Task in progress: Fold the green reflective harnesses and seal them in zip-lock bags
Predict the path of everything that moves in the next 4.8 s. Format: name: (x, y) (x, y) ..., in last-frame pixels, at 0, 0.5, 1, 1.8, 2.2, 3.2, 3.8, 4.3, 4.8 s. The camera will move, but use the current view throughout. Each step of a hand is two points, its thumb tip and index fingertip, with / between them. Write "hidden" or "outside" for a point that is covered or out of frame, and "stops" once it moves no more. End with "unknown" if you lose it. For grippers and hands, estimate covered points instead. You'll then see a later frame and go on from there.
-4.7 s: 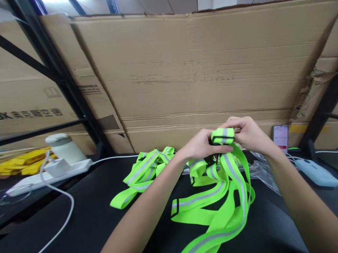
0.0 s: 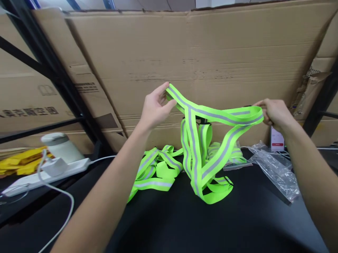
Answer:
green reflective harness: (206, 141) (188, 132) (209, 64) (204, 184) (204, 197) (209, 216) (214, 212) (217, 212) (216, 192)
left hand: (177, 102)/(173, 83) (217, 57)/(217, 47) outside/(193, 4) (176, 166)/(176, 172) (156, 191)/(161, 192) unknown
right hand: (257, 101)/(253, 105) (187, 125)/(193, 101) (214, 72)/(212, 76) (217, 215)/(203, 170) outside/(232, 202) (256, 240)/(249, 227) (229, 197)/(224, 190) (227, 187)/(221, 178) (224, 223)/(229, 200)

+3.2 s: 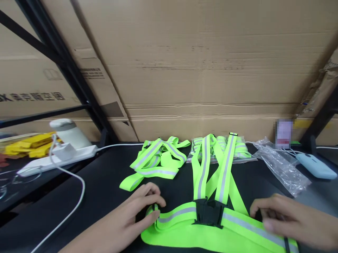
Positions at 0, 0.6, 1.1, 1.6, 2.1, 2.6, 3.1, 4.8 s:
green reflective harness: (214, 204) (218, 200) (221, 201) (221, 183) (219, 184) (219, 190) (219, 187) (214, 181)
right hand: (260, 227)/(252, 215) (232, 188)/(227, 182) (230, 179)/(225, 170) (229, 211)/(232, 191) (247, 214)/(236, 184) (260, 208)/(246, 187) (274, 204)/(264, 193) (274, 190)/(270, 180)

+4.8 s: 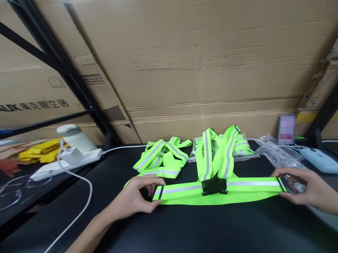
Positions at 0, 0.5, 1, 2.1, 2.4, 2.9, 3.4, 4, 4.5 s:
green reflective harness: (217, 179) (218, 183) (219, 186) (223, 175) (223, 174) (222, 177) (221, 176) (225, 176) (228, 177)
left hand: (159, 198)/(164, 188) (154, 202)/(160, 190) (161, 198)/(168, 184) (231, 184)/(218, 166) (223, 199)/(225, 164) (219, 189)/(219, 176) (214, 183)/(214, 175) (223, 177)/(221, 173) (230, 182)/(228, 190)

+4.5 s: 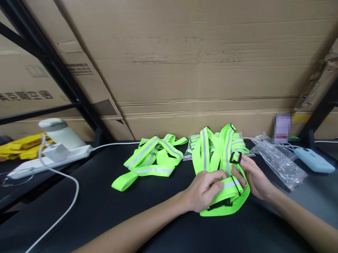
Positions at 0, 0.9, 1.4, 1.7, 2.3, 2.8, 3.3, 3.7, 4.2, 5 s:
green reflective harness: (223, 177) (224, 179) (223, 188) (223, 192) (218, 189) (217, 187) (214, 178) (212, 176) (213, 175) (211, 172)
left hand: (226, 183)/(222, 190) (227, 196)/(224, 199) (221, 201)/(220, 198) (218, 174)/(224, 181) (212, 219)/(215, 200) (208, 210)/(212, 203) (203, 194)/(203, 191) (202, 192)/(208, 190) (207, 197)/(211, 189) (207, 193)/(211, 186)
right hand: (237, 159)/(233, 164) (235, 178)/(242, 187) (224, 198)/(235, 203) (215, 200)/(233, 204) (211, 207)/(218, 196) (226, 234)/(216, 201) (228, 214)/(209, 193) (229, 207)/(211, 195) (225, 201)/(210, 191) (222, 193)/(213, 187)

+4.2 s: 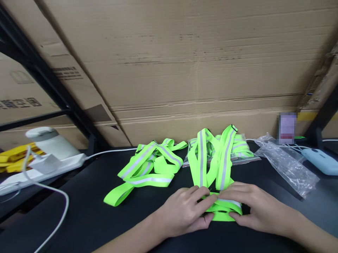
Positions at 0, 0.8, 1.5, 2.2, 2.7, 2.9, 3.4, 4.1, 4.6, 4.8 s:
green reflective harness: (217, 184) (214, 182) (218, 185) (218, 189) (216, 191) (217, 191) (217, 184) (216, 188) stops
left hand: (212, 211)/(215, 201) (211, 207)/(215, 199) (215, 202)/(210, 205) (208, 188)/(199, 206) (207, 193)/(211, 189) (208, 195)/(212, 197) (203, 213)/(209, 197) (205, 191)/(200, 196) (203, 189)/(207, 191) (206, 222)/(207, 193)
right hand: (232, 214)/(214, 203) (229, 206)/(218, 200) (227, 204)/(222, 194) (221, 201)/(222, 203) (225, 194)/(220, 192) (224, 209)/(222, 202) (231, 208)/(226, 198) (227, 191)/(227, 187) (227, 209)/(230, 198) (229, 215)/(227, 197)

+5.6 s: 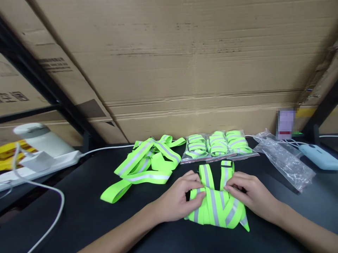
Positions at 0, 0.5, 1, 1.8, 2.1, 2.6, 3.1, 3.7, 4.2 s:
green reflective harness: (218, 202) (216, 201) (214, 201) (215, 198) (216, 189) (214, 185) (212, 183) (212, 183) (222, 175)
left hand: (205, 192)/(205, 200) (201, 190)/(206, 193) (198, 189)/(202, 193) (203, 213)/(209, 193) (207, 193)/(200, 196) (203, 181)/(204, 175) (205, 200)/(209, 177) (213, 197)/(215, 174) (220, 178)/(209, 168)
right hand: (226, 186)/(230, 194) (227, 246)/(223, 197) (236, 227)/(219, 192) (232, 210)/(237, 214) (230, 193)/(226, 171) (230, 182)/(225, 171) (224, 198)/(216, 175) (224, 178)/(214, 168) (221, 190)/(220, 165)

